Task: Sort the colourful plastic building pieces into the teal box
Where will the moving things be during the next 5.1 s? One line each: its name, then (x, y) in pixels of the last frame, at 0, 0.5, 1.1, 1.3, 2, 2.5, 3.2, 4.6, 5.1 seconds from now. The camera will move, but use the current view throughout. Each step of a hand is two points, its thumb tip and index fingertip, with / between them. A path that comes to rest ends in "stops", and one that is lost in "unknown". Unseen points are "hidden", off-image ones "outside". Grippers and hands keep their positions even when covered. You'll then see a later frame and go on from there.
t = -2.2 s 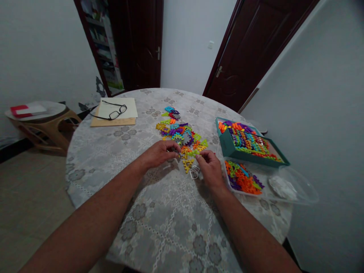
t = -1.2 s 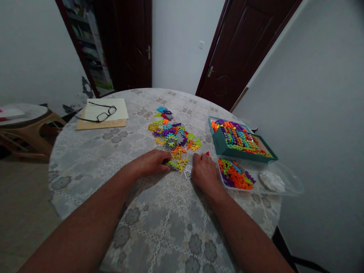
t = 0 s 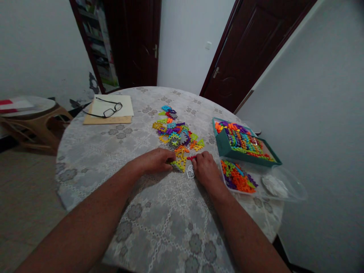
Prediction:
red triangle piece: (191, 158) (192, 158) (194, 154) (195, 155) (193, 154) (195, 153) (192, 153) (181, 161) (181, 166)
right hand: (194, 161)/(196, 160) (198, 161)/(198, 162) (200, 161)/(199, 161) (200, 160)/(199, 161) (200, 159)/(199, 158) (200, 157)/(198, 158) (194, 155)/(196, 152) (187, 167)/(181, 159) (186, 169)/(183, 161)

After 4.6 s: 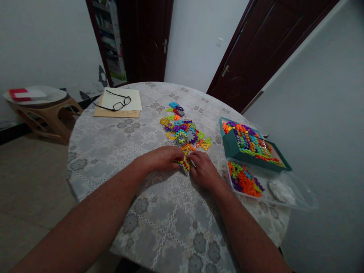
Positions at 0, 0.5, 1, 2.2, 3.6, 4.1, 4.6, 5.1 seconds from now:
stack of yellow and lime triangle pieces: (184, 164) (185, 167) (190, 159) (258, 183) (269, 190) stops
orange triangle piece: (188, 149) (188, 149) (188, 149) (188, 149) (183, 156) (184, 157) (184, 156) (225, 149)
stack of lime, blue and grey square pieces: hidden (183, 136) (183, 136) (183, 136) (179, 143) stops
left hand: (177, 167)/(181, 166) (179, 169)/(181, 167) (184, 164)/(185, 162) (182, 158)/(185, 153) (175, 149)/(179, 145) (170, 144)/(179, 134) (170, 144)/(177, 132) unknown
right hand: (193, 165)/(187, 157) (192, 168)/(189, 159) (191, 164)/(186, 162) (257, 182)/(257, 179) (189, 164)/(186, 156) (193, 155)/(188, 150) (183, 159)/(186, 155) (219, 148)/(218, 149)

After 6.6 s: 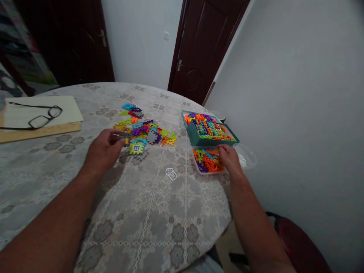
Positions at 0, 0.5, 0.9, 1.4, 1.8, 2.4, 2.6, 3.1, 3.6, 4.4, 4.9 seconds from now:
stack of lime, blue and grey square pieces: (137, 148) (137, 148) (135, 150) (145, 157) (152, 156) (152, 156) (149, 159) stops
right hand: (220, 148)/(215, 147) (189, 154)/(184, 151) (138, 160)/(136, 148) (151, 165)/(146, 159) (160, 162)/(156, 161) (161, 153)/(156, 151) (156, 157)/(148, 155) (156, 174)/(158, 166) (157, 160)/(153, 158) (154, 163)/(153, 161) (155, 159)/(152, 161)

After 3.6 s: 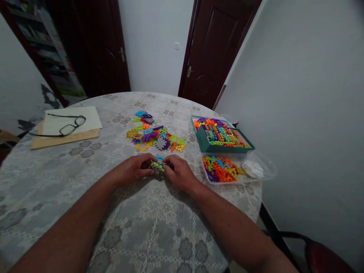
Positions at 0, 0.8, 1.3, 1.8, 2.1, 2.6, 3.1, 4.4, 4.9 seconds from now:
stack of lime, blue and grey square pieces: (158, 165) (158, 166) (160, 165) (168, 162) (202, 136) (244, 132) (237, 125) hidden hidden
pile of colourful building pieces: (154, 137) (154, 137) (154, 137) (154, 137) (154, 137) (154, 137) (154, 137) (149, 146) (151, 150)
left hand: (155, 172)/(157, 166) (150, 174)/(152, 171) (157, 171)/(160, 165) (160, 171)/(161, 165) (160, 167)/(161, 163) (159, 169)/(160, 165) (159, 168)/(160, 165) (146, 156)/(149, 152) (137, 149)/(140, 149)
right hand: (166, 166)/(163, 164) (164, 169)/(163, 167) (164, 165)/(161, 167) (168, 165)/(167, 162) (204, 136)/(203, 135) (244, 132)/(249, 133) (243, 125)/(238, 126) (156, 151)/(157, 155) (142, 120)/(143, 119)

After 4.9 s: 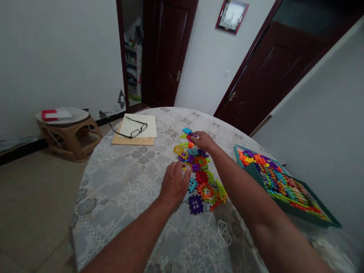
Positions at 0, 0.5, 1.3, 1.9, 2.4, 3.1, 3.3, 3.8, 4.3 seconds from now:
pile of colourful building pieces: (198, 174) (196, 173) (202, 195) (203, 195) (207, 199) (206, 198) (208, 198) (214, 195) (210, 189)
stack of blue square pieces: hidden hidden hidden hidden hidden (221, 191) (222, 192) (231, 190) (231, 192)
left hand: (188, 169)/(188, 169) (191, 173)/(189, 167) (197, 187)/(196, 172) (191, 178)/(194, 172) (196, 183)/(199, 174) (188, 176)/(195, 173) (191, 176)/(196, 174) (207, 250)/(218, 205) (214, 210)/(214, 179)

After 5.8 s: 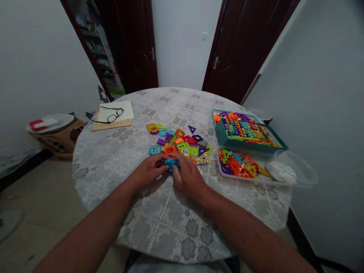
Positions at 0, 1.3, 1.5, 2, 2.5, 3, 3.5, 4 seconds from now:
stack of blue square pieces: (172, 165) (177, 170) (176, 169) (175, 165) stops
small white insert piece: hidden hidden hidden hidden (191, 167) (185, 161) (227, 142) hidden
left hand: (171, 168)/(173, 163) (171, 168)/(175, 170) (172, 169)/(176, 169) (173, 170)/(179, 159) (169, 168)/(173, 165) (171, 167)/(173, 164) (171, 167)/(172, 167) (171, 167)/(171, 168)
right hand: (175, 169)/(170, 155) (180, 176)/(182, 167) (181, 175)/(178, 165) (180, 170)/(174, 160) (201, 170)/(189, 164) (187, 166)/(186, 164) (232, 143)/(229, 144) (208, 160)/(201, 156)

